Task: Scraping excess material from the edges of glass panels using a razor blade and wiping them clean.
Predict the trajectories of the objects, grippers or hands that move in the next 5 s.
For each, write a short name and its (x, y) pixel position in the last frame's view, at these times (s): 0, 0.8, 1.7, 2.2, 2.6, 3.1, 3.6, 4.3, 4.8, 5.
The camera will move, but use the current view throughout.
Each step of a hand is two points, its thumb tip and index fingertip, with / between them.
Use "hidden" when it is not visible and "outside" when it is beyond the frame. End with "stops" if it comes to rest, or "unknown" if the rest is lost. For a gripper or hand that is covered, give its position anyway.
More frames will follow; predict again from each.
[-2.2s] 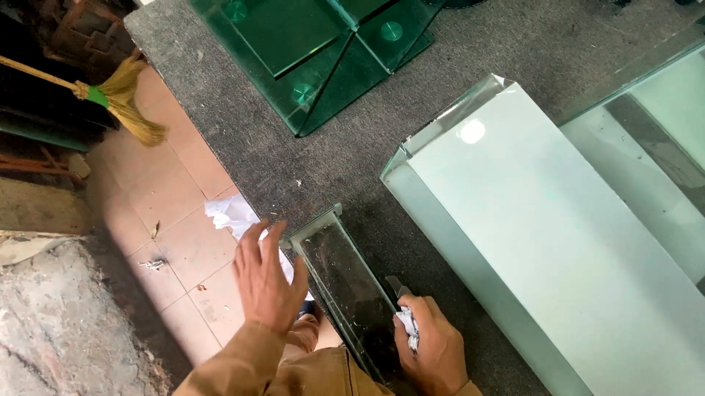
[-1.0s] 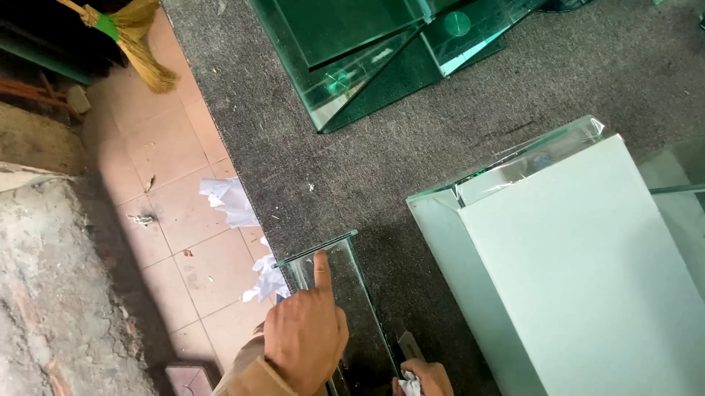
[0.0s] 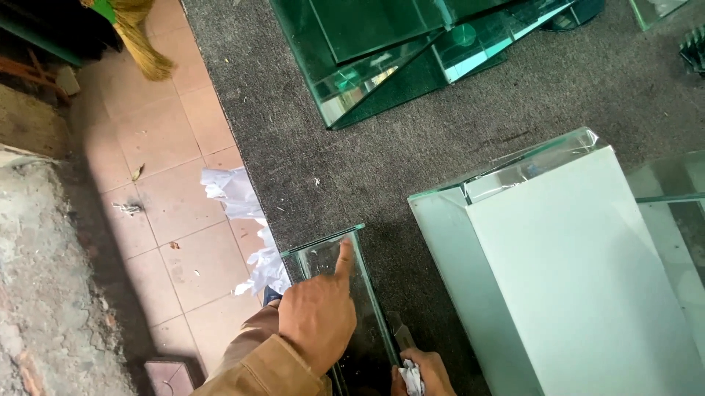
metal utility knife: (407, 346) (413, 355) (404, 318) (356, 281) (351, 270) (356, 267) (351, 265) (343, 274) stops
small crumpled white paper wad: (412, 378) (422, 297) stops
left hand: (333, 296)/(346, 239) (339, 313)/(303, 282) (326, 311)/(295, 287) (341, 324)/(346, 281) (352, 319)/(343, 266) (351, 315)/(346, 268) (348, 313)/(341, 265) (343, 316)/(339, 267) (350, 318)/(341, 260) (355, 324)/(339, 257)
right hand: (401, 351)/(400, 358) (415, 376)/(424, 374) (389, 347)/(385, 331) (354, 320)/(359, 279) (347, 303)/(352, 264) (348, 304)/(360, 272) (350, 309)/(354, 271) (344, 309)/(347, 276) (348, 307)/(351, 271) (348, 303)/(350, 271)

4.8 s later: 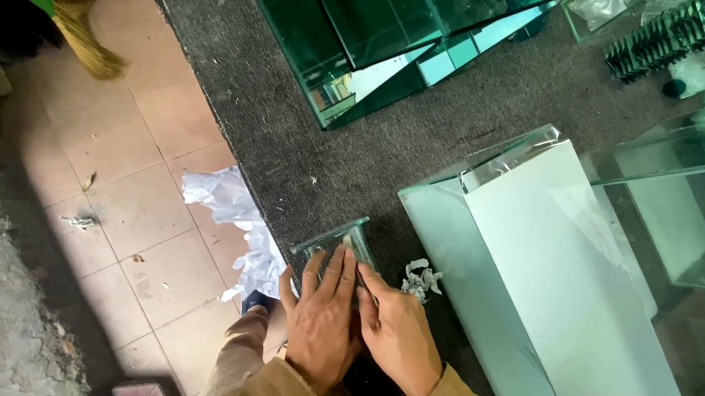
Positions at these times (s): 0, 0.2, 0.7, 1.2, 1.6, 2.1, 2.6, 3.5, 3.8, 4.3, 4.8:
metal utility knife: (355, 264) (354, 265) (354, 267) (356, 272) (361, 272) (359, 269) (363, 265) (351, 272) (355, 267) (356, 265) (324, 278)
left hand: (361, 304)/(350, 250) (365, 309)/(348, 248) (368, 310)/(347, 247) (357, 299)/(348, 246) (365, 298)/(351, 243) (365, 308)/(350, 249) (345, 311)/(315, 273) (343, 305)/(306, 267) (345, 302)/(306, 268) (345, 303)/(306, 267) (335, 310)/(306, 267)
right hand: (360, 293)/(358, 261) (358, 290)/(356, 261) (360, 292)/(357, 259) (364, 294)/(362, 257) (366, 285)/(364, 254) (362, 283)/(361, 256) (374, 277)/(371, 254) (356, 293)/(359, 263) (362, 286)/(363, 259) (365, 283)/(365, 259) (332, 300)/(326, 271)

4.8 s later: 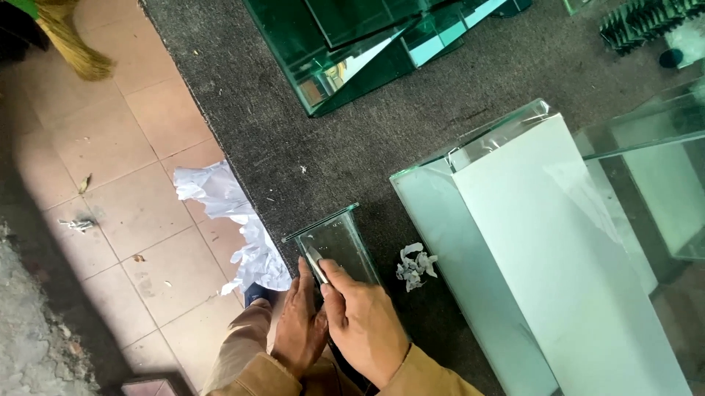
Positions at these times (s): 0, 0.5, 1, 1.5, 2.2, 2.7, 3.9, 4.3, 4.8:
metal utility knife: (316, 266) (336, 262) (327, 263) (322, 269) (337, 251) (346, 232) (360, 231) (348, 249) (350, 252)
right hand: (324, 288)/(318, 259) (346, 277)/(338, 255) (339, 278)/(331, 257) (332, 286)/(325, 261) (354, 261)/(339, 243) (362, 231)/(345, 230) (374, 237)/(361, 225) (362, 259)/(350, 243) (362, 265)/(353, 243)

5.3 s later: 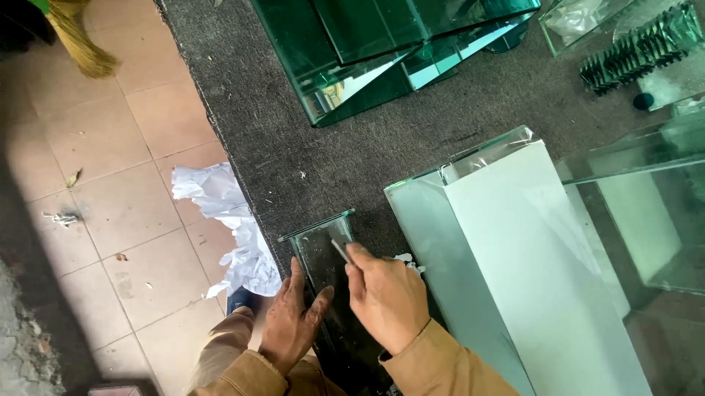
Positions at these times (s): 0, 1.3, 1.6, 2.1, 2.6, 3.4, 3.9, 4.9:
metal utility knife: (345, 254) (327, 261) (327, 263) (321, 259) (337, 253) (404, 317) (416, 330) (441, 359)
small crumpled white paper wad: (409, 262) (409, 262) (409, 262) (409, 262) (409, 262) (409, 262) (409, 262) (474, 391)
left hand: (331, 289)/(293, 256) (325, 289)/(289, 253) (324, 290)/(289, 253) (332, 330)/(292, 266) (336, 325)/(294, 264) (324, 321)/(283, 273) (397, 232)/(394, 223) (318, 307)/(289, 271)
right hand: (353, 265)/(350, 246) (337, 283)/(333, 258) (335, 284)/(335, 258) (327, 279)/(327, 254) (339, 270)/(342, 244) (411, 346)/(413, 317) (475, 297)/(493, 276) (447, 391)/(458, 361)

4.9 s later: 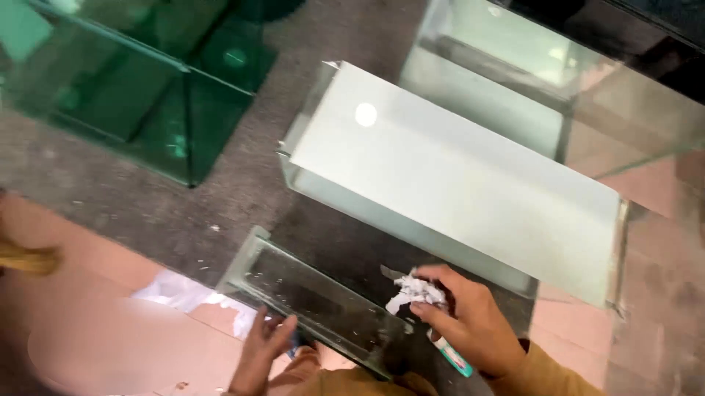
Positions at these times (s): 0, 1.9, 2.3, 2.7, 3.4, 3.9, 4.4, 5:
small crumpled white paper wad: (416, 294) (234, 265) (242, 271) (251, 264) (250, 258) (231, 273) (262, 279) (241, 288)
left hand: (290, 319)/(264, 307) (294, 310)/(272, 277) (295, 302)/(253, 285) (293, 315)/(251, 296) (292, 309)/(252, 287) (294, 307)/(253, 288) (290, 312)/(251, 290) (246, 285)/(250, 291)
right hand: (409, 307)/(407, 278) (247, 268)/(243, 265) (257, 268)/(248, 268) (275, 261)/(259, 257) (274, 259)/(265, 242) (249, 268)/(242, 260) (287, 269)/(274, 270) (277, 284)/(262, 287)

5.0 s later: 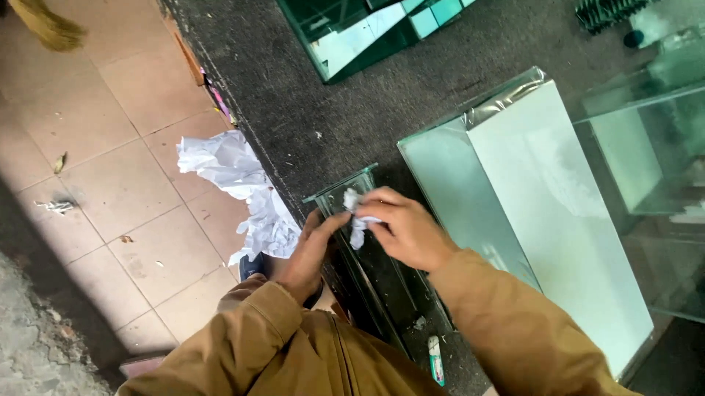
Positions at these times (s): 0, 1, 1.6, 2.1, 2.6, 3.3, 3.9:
small crumpled white paper wad: (358, 217) (352, 211) (362, 252) (344, 215) (415, 266) (485, 315) (485, 315)
left hand: (341, 212)/(311, 213) (351, 256)/(328, 228) (328, 249)/(330, 233) (323, 245)/(330, 229) (354, 242)/(320, 225) (391, 229)/(362, 188) (347, 244)/(301, 228)
right hand: (370, 230)/(355, 223) (366, 225)/(347, 201) (376, 253)/(366, 264) (356, 219)/(338, 210) (474, 379)/(466, 358) (435, 336)/(444, 311) unknown

